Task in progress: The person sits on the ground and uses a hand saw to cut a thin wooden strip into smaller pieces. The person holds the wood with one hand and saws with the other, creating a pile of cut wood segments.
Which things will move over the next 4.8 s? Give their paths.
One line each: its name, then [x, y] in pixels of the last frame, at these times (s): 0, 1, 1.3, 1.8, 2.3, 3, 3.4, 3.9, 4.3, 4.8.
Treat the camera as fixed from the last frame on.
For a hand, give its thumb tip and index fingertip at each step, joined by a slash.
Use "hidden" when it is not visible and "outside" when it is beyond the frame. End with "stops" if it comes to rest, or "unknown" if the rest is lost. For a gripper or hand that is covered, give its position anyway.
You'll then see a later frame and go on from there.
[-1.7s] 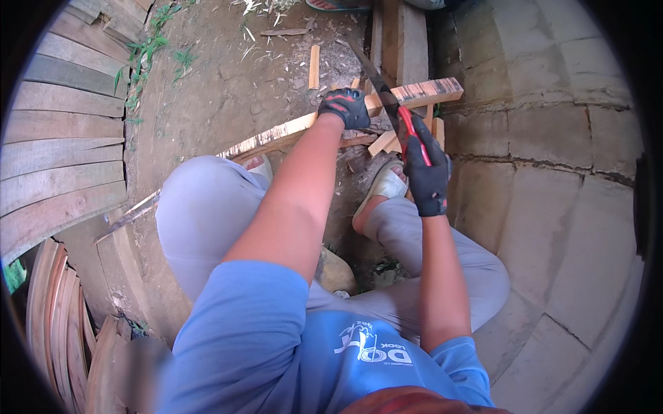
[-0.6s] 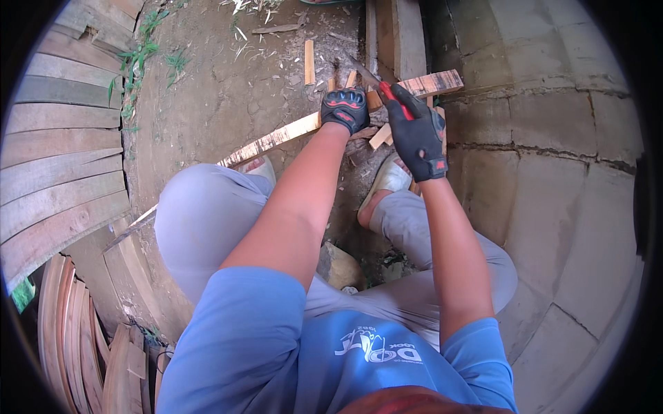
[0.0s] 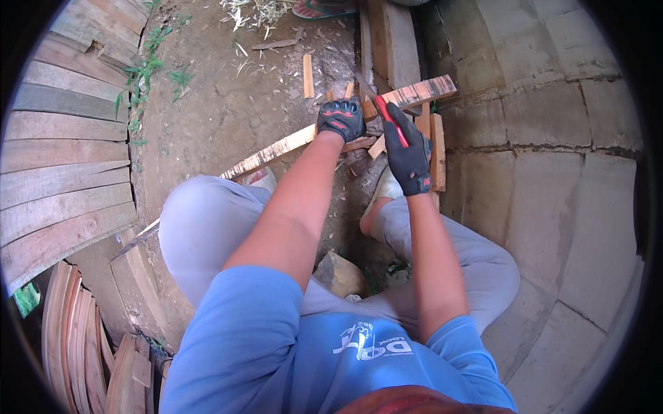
hand saw with red handle: [375, 97] [419, 165] [409, 144] [362, 83] [374, 77] [432, 165] [379, 90] [375, 81] [375, 81] [425, 149]
left hand: [357, 117]/[354, 107] [363, 123]/[354, 109] [363, 122]/[353, 107] [366, 117]/[360, 109] [373, 128]/[363, 113] [367, 113]/[360, 104] stops
right hand: [390, 124]/[392, 107] [448, 220]/[450, 199] [439, 188]/[440, 167] [375, 84]/[378, 78] [391, 110]/[395, 92] [460, 225]/[464, 201] [406, 116]/[403, 100] [389, 107]/[391, 91] [397, 122]/[401, 104] [457, 190]/[458, 172]

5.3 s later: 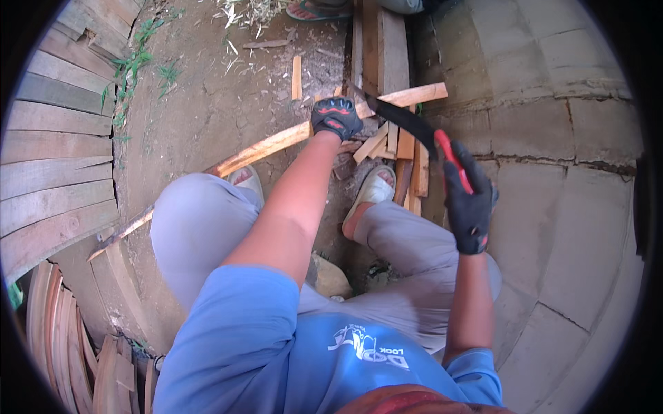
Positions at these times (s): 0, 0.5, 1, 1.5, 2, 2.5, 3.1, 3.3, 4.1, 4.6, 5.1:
hand saw with red handle: [421, 128] [384, 112] [388, 121] [383, 113] [391, 122] [422, 161] [384, 109] [383, 108] [373, 91] [375, 92] [424, 171]
left hand: [354, 116]/[348, 105] [352, 119]/[345, 108] [351, 117]/[341, 105] [349, 130]/[342, 119] [355, 118]/[346, 107] [354, 116]/[347, 106] [352, 114]/[347, 105] [350, 113]/[346, 106] [353, 121]/[342, 106] [356, 115]/[344, 103] [355, 112]/[344, 102]
right hand: [446, 168]/[453, 150] [408, 147]/[410, 132] [409, 153]/[411, 136] [397, 150]/[400, 130] [416, 162]/[420, 143] [448, 206]/[452, 185] [411, 140]/[412, 124] [406, 130]/[408, 115] [391, 125]/[394, 110] [391, 126]/[394, 109] [453, 225]/[457, 203]

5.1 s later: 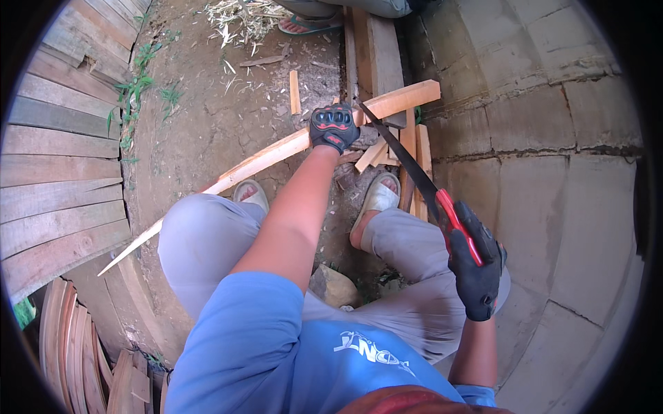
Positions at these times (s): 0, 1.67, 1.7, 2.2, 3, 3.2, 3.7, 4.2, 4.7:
hand saw with red handle: [421, 179] [420, 193] [419, 189] [366, 107] [367, 110] [366, 110] [387, 132] [492, 263] [478, 129]
long tapered wooden strip: [277, 151] [278, 147] [278, 147] [278, 148] [276, 149] [277, 150] [275, 147] [274, 143] [262, 174]
left hand: [354, 123]/[343, 115] [352, 123]/[345, 114] [352, 123]/[345, 114] [351, 124]/[344, 115] [348, 120]/[343, 114] [354, 125]/[344, 113] [353, 125]/[342, 114] [351, 123]/[340, 109] [329, 89]/[297, 69]
right hand: [452, 231]/[456, 209] [451, 250]/[457, 226] [449, 245]/[455, 220] [391, 133]/[394, 117] [385, 142]/[388, 123] [387, 147]/[391, 126] [411, 172]/[413, 149] [501, 325]/[513, 303] [512, 170]/[511, 149]

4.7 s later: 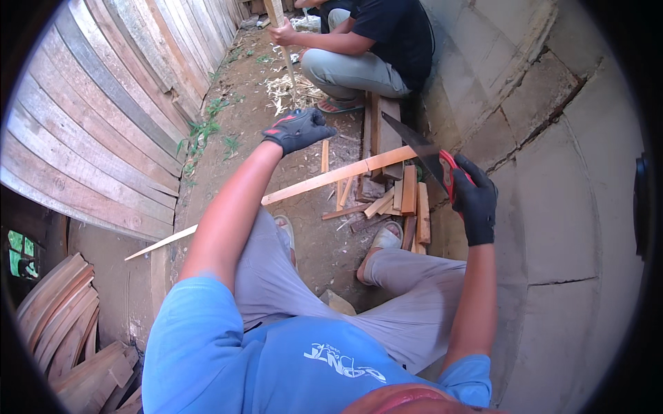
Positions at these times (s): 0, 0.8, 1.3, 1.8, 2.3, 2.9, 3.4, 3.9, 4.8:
hand saw with red handle: [429, 154] [387, 164] [400, 162] [419, 152] [423, 150] stops
long tapered wooden strip: [290, 190] [296, 186] [297, 184] [312, 177] [307, 184] [314, 176] [314, 185] [317, 181] [316, 193]
left hand: [333, 139]/[318, 129] [343, 200]/[336, 186] [327, 180]/[320, 160] [325, 181]/[322, 170] [329, 191]/[323, 177] [334, 184]/[328, 165] [336, 194]/[329, 179] [338, 186]/[330, 170] [338, 198]/[332, 184]
right hand: [459, 177]/[461, 165] [409, 180]/[410, 167] [415, 176]/[419, 165] [428, 169]/[432, 158] [435, 167]/[439, 156] [436, 165]/[438, 154] [433, 167]/[437, 156] [433, 167]/[437, 155] [438, 166]/[441, 153]

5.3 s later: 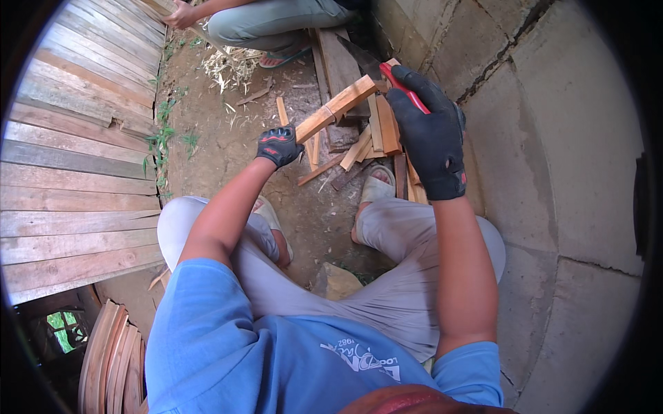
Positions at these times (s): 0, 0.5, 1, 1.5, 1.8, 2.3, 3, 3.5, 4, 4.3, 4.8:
hand saw with red handle: [375, 68] [364, 78] [338, 105] [334, 110] [335, 113] [342, 112] [340, 112] [340, 111] [338, 108] stops
right hand: [396, 93]/[397, 73] [384, 100]/[387, 81] [362, 122]/[364, 103] [355, 130]/[357, 109] [354, 137]/[351, 110] [368, 122]/[359, 91] [370, 119]/[358, 89] [373, 118]/[359, 85] [370, 125]/[355, 86] [366, 132]/[353, 89] [361, 140]/[346, 93]

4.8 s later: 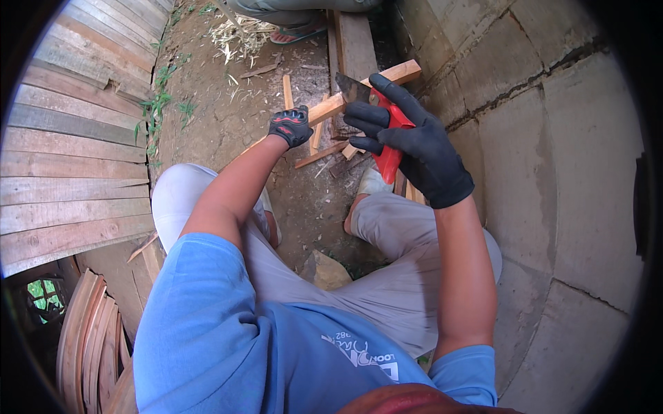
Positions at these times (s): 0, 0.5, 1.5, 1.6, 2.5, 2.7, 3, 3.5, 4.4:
hand saw with red handle: [364, 95] [363, 93] [365, 95] [362, 96] [358, 109] [355, 107] [357, 108] [352, 113] [350, 108]
long tapered wooden strip: [277, 134] [278, 134] [278, 134] [278, 134] [269, 148] [269, 150] [272, 151] [273, 149] [276, 143]
left hand: [309, 128]/[302, 116] [309, 129]/[302, 116] [309, 129]/[302, 116] [310, 129]/[302, 116] [319, 129]/[315, 117] stops
right hand: [386, 135]/[374, 83] [376, 141]/[371, 82] [377, 122]/[382, 89] [375, 126]/[379, 93] [392, 138]/[387, 109] [392, 139]/[390, 110] [392, 139]/[399, 110] [385, 151]/[392, 124] [375, 148]/[377, 123]

